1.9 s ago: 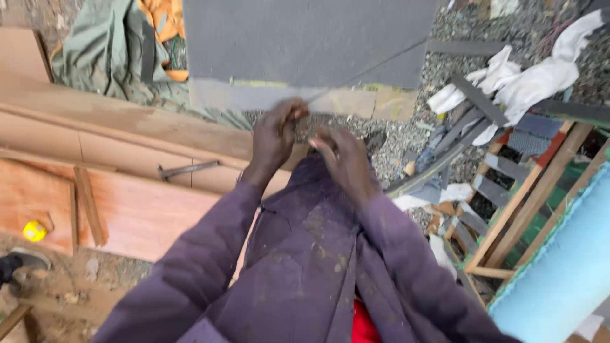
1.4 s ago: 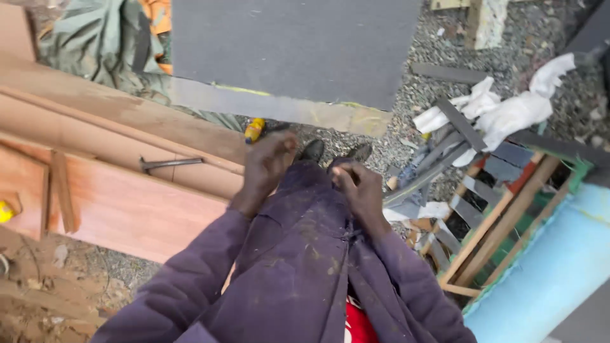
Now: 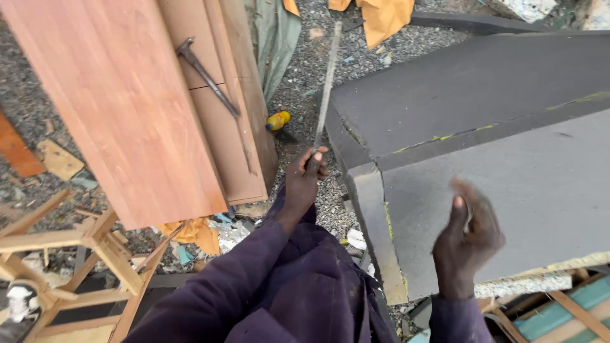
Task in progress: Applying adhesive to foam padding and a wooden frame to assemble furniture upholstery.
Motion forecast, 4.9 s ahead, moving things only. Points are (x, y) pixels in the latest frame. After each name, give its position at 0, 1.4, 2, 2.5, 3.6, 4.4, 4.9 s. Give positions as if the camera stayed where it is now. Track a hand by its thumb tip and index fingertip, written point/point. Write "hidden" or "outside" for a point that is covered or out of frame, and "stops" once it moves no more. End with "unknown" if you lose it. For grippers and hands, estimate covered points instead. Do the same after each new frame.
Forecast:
long thin hacksaw blade: (327, 91) (476, 182) (407, 165) (399, 218) (393, 130) (456, 173) (456, 169)
grey foam-covered furniture frame: (477, 167) (505, 194) (480, 236) (463, 252) (478, 213) stops
left hand: (318, 153)/(326, 150) (418, 196)/(417, 202) (380, 179)/(377, 181) (370, 227)/(368, 228) (364, 146)/(358, 152) (427, 165)/(436, 164) (437, 164)/(446, 161)
right hand: (451, 198)/(461, 182) (498, 293)/(515, 296) (503, 317)/(501, 318) (419, 248)/(435, 256) (446, 178)/(451, 180) stops

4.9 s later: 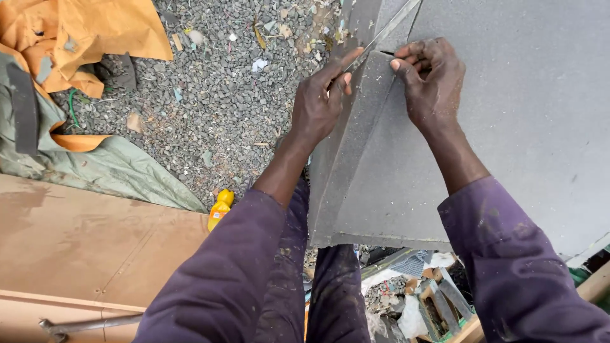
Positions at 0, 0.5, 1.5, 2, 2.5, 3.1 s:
long thin hacksaw blade: (383, 34) (360, 76) (380, 64) (369, 81) (350, 101) (307, 160)
left hand: (347, 72)/(354, 47) (298, 134)/(304, 116) (341, 103)/(354, 82) (333, 118)/(343, 99) (307, 158)/(308, 139) (273, 219)/(280, 221)

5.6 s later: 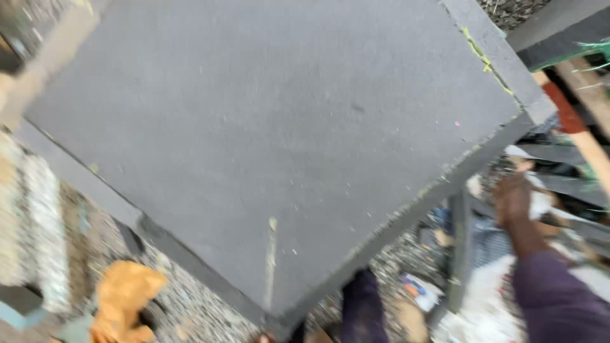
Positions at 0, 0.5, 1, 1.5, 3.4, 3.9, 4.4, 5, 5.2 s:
long thin hacksaw blade: hidden hidden (285, 281) (159, 254) hidden (69, 258) outside outside outside
right hand: (474, 175)/(483, 154) (344, 280)/(341, 278) (334, 199)/(337, 192) (25, 143)/(37, 121) (166, 169)/(171, 164) (93, 234)/(99, 212) outside outside outside

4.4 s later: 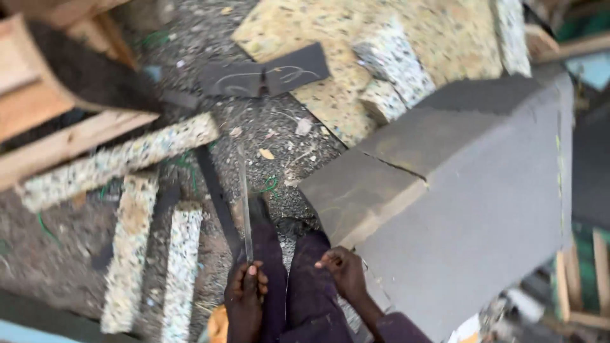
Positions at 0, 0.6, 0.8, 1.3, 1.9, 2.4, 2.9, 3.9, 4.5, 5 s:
long thin hacksaw blade: (246, 208) (339, 190) (367, 167) (407, 153) (429, 148) (421, 150) (450, 137) (516, 108) (499, 118) (492, 124)
left hand: (253, 271)/(262, 269) (295, 216)/(293, 229) (338, 198)/(332, 207) (400, 191)/(400, 182) (417, 190)/(414, 177) (414, 191)/(413, 186) (405, 177)/(400, 178) (487, 116)/(487, 116) (463, 132)/(474, 123) (471, 130)/(479, 122)
right hand: (316, 264)/(322, 265) (330, 247)/(331, 270) (378, 227)/(375, 243) (423, 177)/(420, 172) (423, 178)/(419, 180) (418, 182)/(419, 188) (403, 171)/(403, 177) (516, 117)/(514, 117) (501, 121)/(502, 121) (499, 119)/(499, 121)

